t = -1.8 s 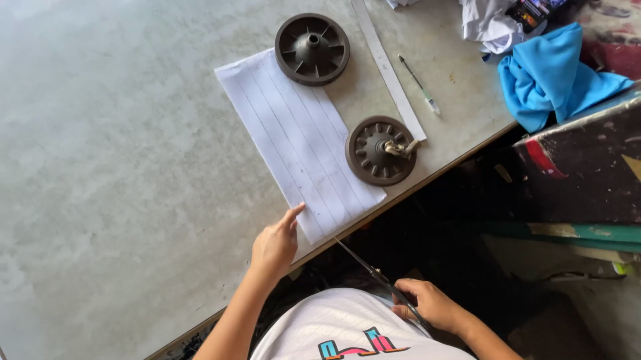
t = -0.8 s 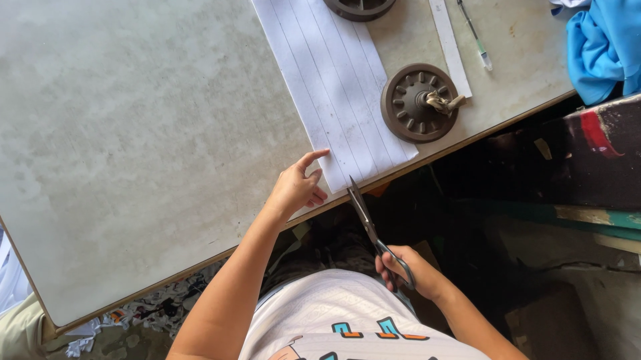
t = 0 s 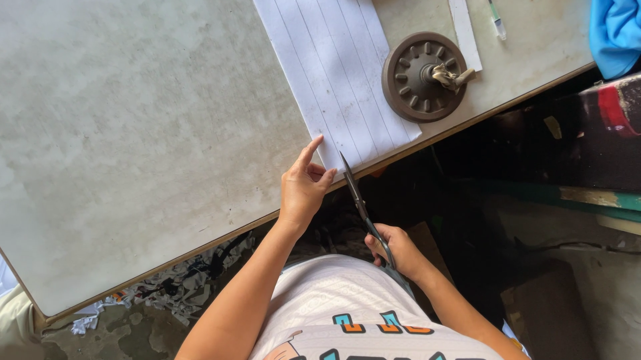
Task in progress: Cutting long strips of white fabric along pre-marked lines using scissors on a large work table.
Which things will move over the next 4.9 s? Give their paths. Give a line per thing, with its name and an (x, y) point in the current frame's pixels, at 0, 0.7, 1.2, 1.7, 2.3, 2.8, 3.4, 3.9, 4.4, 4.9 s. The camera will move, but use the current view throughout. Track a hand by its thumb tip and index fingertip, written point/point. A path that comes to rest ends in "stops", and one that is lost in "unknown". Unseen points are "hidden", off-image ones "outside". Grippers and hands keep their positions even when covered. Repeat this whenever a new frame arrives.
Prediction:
large black-handled scissors: (365, 215) (362, 213) (362, 213) (360, 208) (356, 202) (355, 196) (350, 186) (351, 183) (345, 168) (339, 153)
left hand: (335, 175)/(320, 138) (333, 175)/(319, 137) (333, 175)/(318, 137) (333, 175)/(318, 138) (333, 174)/(318, 138) (332, 175)/(317, 137) (334, 173)/(316, 135) (318, 151)/(313, 131) stops
right hand: (360, 234)/(369, 250) (360, 234)/(369, 252) (359, 236)/(370, 255) (356, 229)/(368, 250) (354, 228)/(368, 244) (351, 220)/(368, 243) (347, 206)/(363, 232) (347, 203)/(363, 226) (340, 186)/(355, 213) (333, 170)/(348, 197)

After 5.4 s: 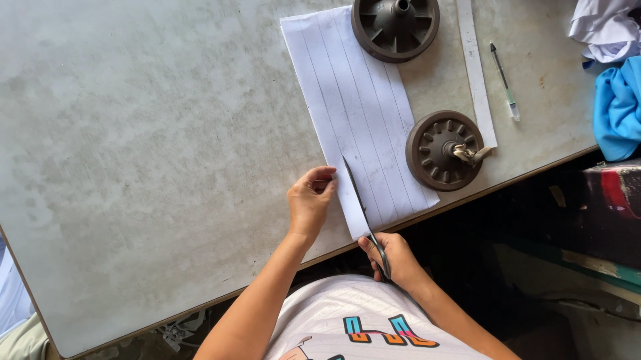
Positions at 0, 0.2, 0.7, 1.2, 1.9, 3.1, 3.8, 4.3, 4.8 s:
large black-handled scissors: (365, 216) (363, 210) (361, 202) (355, 181) (353, 177) (344, 153) (338, 133) (334, 122) (329, 113)
left hand: (334, 184)/(334, 171) (335, 185)/(334, 171) (335, 184)/(335, 171) (335, 184)/(334, 171) (321, 133)/(321, 124) (316, 109)/(310, 97) (308, 103)/(307, 90) (309, 85)/(304, 72) (301, 80)/(299, 65)
right hand: (357, 236)/(371, 262) (356, 229)/(370, 255) (353, 218)/(368, 244) (346, 199)/(364, 224) (345, 197)/(361, 220) (337, 169)/(355, 195) (330, 150)/(347, 177) (326, 136)/(343, 164) (320, 130)/(339, 158)

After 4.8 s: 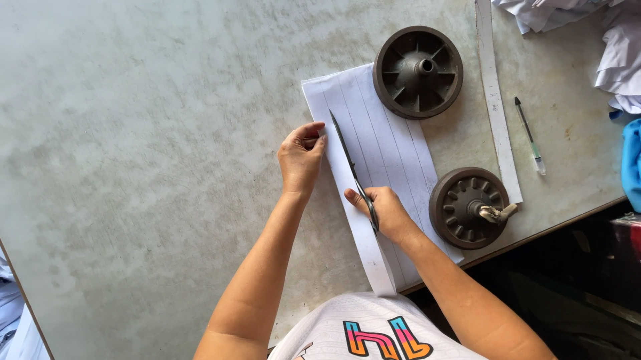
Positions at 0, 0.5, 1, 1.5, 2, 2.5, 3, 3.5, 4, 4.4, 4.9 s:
large black-handled scissors: (354, 172) (348, 158) (341, 137) (371, 179) (392, 244) (443, 271) (458, 337) (436, 330) (424, 318) (422, 317) (419, 313)
long white fabric strip: (347, 190) (345, 193) (342, 192) (179, 149) outside hidden hidden hidden hidden hidden hidden
left hand: (324, 140)/(323, 126) (325, 140)/(322, 126) (325, 140)/(322, 127) (109, 144)/(90, 135) outside (212, 223)/(213, 216) (392, 295)/(390, 297) (403, 292)/(393, 292) (403, 283)/(393, 284) stops
right hand: (345, 190)/(363, 218) (341, 170)/(360, 197) (329, 147)/(349, 176) (368, 195)/(385, 213) (393, 264)/(406, 281) (441, 301)/(448, 317) outside outside (428, 349)/(426, 355) (423, 344)/(424, 355) (419, 340)/(423, 354)

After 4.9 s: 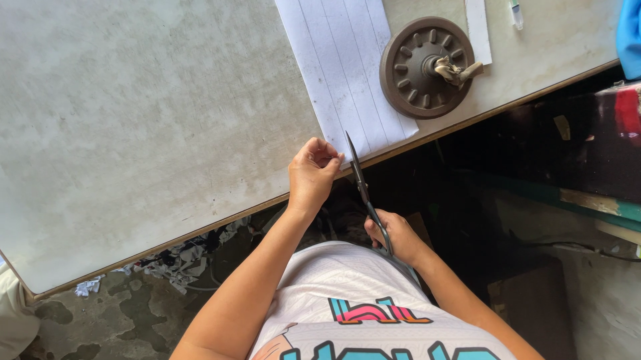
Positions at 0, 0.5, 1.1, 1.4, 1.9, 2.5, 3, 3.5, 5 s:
large black-handled scissors: (365, 195) (365, 195) (365, 194) (364, 192) (361, 185) (358, 176) (358, 175) (356, 168) (347, 134)
long white fabric strip: hidden hidden (310, 57) (307, 57) (306, 56) (305, 55) (304, 52) (303, 48) (300, 38)
left hand: (341, 158)/(335, 155) (342, 159)/(336, 156) (342, 158)/(335, 157) (343, 159)/(336, 158) (343, 158)/(336, 157) (343, 159)/(337, 157) (329, 137)/(322, 130) (327, 137)/(325, 125) (321, 103)/(314, 96)
right hand: (360, 217)/(367, 235) (362, 217)/(370, 239) (360, 219)/(374, 243) (359, 216)/(374, 241) (355, 207)/(371, 236) (352, 196)/(368, 226) (352, 197)/(369, 226) (350, 186)/(366, 218) (339, 149)/(355, 185)

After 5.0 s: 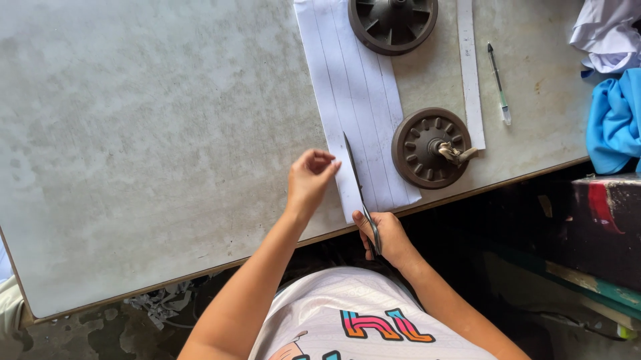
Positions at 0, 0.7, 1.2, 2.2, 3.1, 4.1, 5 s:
large black-handled scissors: (361, 195) (360, 189) (356, 174) (355, 163) (346, 135) (341, 114) (340, 111)
left hand: (340, 165)/(334, 159) (331, 155)/(332, 146) (331, 154)/(329, 148) (323, 120)/(321, 111) (323, 122)/(324, 108) (317, 95)/(318, 79) (308, 71)/(311, 55)
right hand: (352, 207)/(363, 240) (351, 204)/(365, 237) (348, 190)/(362, 222) (345, 182)/(359, 209) (336, 151)/(355, 181) (332, 129)/(349, 160) (330, 125)/(346, 155)

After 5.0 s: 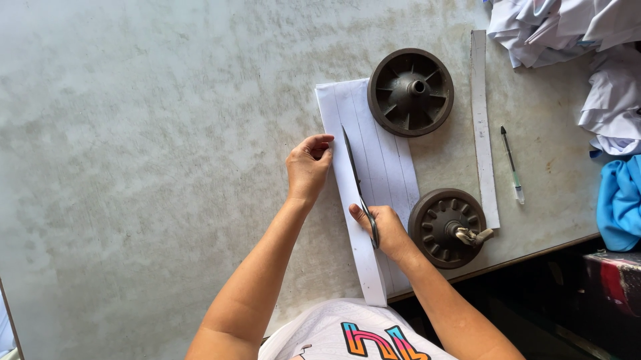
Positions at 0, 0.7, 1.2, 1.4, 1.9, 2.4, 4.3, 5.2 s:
large black-handled scissors: (360, 190) (355, 173) (355, 170) (354, 173) (350, 158) (350, 156) (371, 236) (444, 352)
left hand: (330, 153)/(333, 139) (330, 153)/(333, 138) (329, 136)/(329, 120) stops
right hand: (350, 204)/(366, 233) (347, 188)/(360, 217) (346, 186)/(360, 216) (346, 188)/(359, 216) (340, 173)/(354, 202) (343, 168)/(357, 195) (367, 262)/(382, 283) outside

